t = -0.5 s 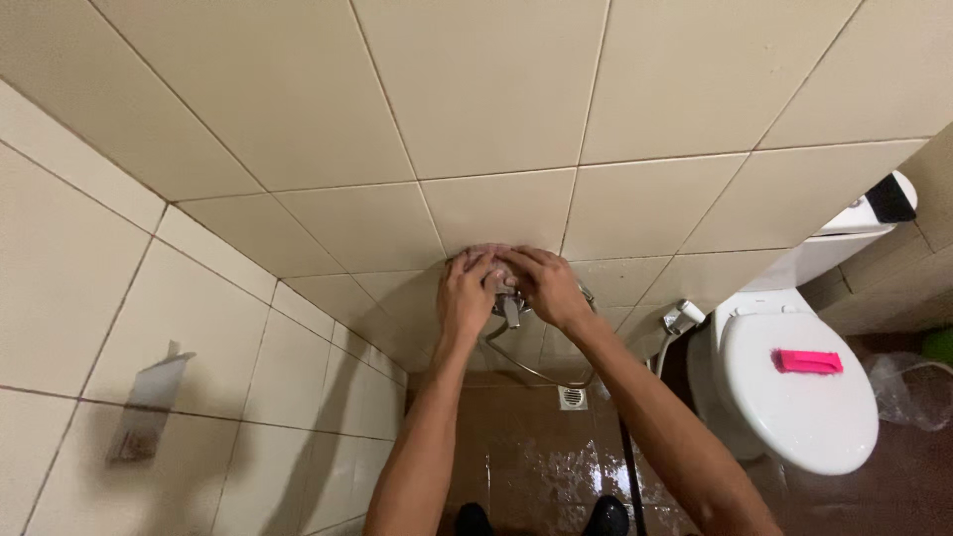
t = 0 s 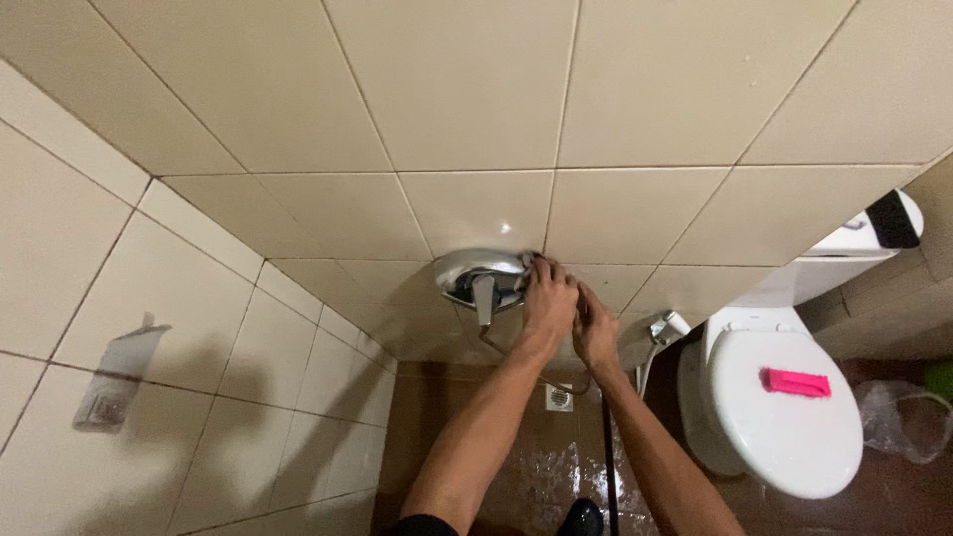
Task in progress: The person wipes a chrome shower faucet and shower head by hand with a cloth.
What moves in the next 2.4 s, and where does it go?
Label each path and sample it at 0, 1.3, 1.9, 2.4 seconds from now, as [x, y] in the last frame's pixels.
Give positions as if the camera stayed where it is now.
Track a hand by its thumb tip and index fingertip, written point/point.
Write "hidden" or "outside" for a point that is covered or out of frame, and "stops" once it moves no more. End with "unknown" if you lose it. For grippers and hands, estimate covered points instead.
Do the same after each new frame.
small pinkish-grey cloth: [532, 264] [470, 308] [472, 289] [480, 295]
left hand: [569, 304]/[563, 277] [470, 314]/[457, 299] [464, 298]/[455, 286] [473, 301]/[461, 286]
right hand: [577, 309]/[580, 282] [474, 323]/[487, 287] [476, 301]/[487, 276] [484, 304]/[493, 280]

